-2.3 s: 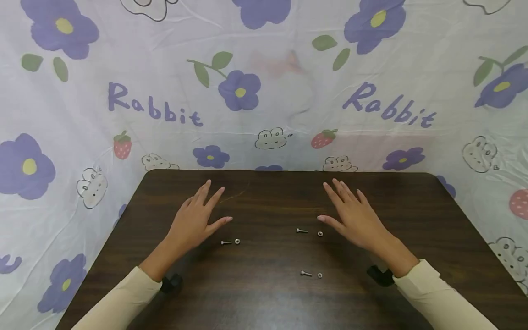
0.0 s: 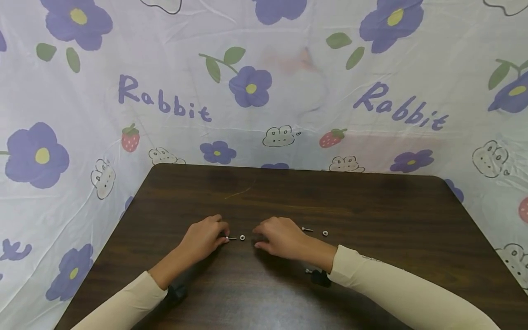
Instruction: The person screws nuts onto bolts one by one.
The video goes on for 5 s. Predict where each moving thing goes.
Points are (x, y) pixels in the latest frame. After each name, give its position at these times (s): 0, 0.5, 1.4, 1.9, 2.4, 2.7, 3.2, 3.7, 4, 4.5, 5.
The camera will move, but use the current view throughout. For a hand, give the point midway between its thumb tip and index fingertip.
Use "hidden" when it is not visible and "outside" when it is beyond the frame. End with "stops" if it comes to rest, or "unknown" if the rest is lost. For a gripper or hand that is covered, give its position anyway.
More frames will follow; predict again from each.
small silver bolt: (231, 238) (230, 238) (229, 236) (228, 236) (234, 236) (241, 233) (255, 228) (274, 222) (289, 222) stops
small silver hex nut: (243, 237) (243, 237) (242, 237) (249, 234) (257, 231) (262, 229) (281, 226) (296, 218) stops
left hand: (235, 233) (234, 233) (234, 230) (233, 230) (240, 229) (245, 227) (259, 223) (276, 218) (288, 217) stops
right hand: (259, 233) (253, 232) (248, 234) (248, 234) (257, 227) (266, 224) (283, 222) (296, 215) stops

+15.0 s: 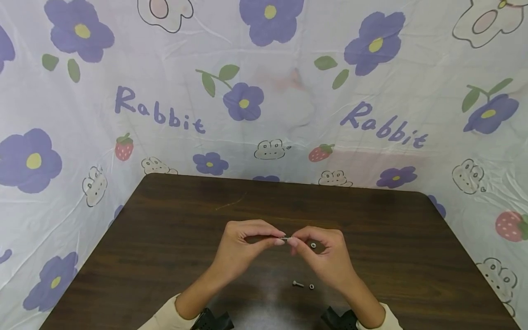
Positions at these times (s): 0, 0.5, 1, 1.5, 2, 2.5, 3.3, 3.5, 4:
right hand: (292, 237) (294, 232) (290, 230) (291, 233) (298, 234) (295, 225) (293, 235) stops

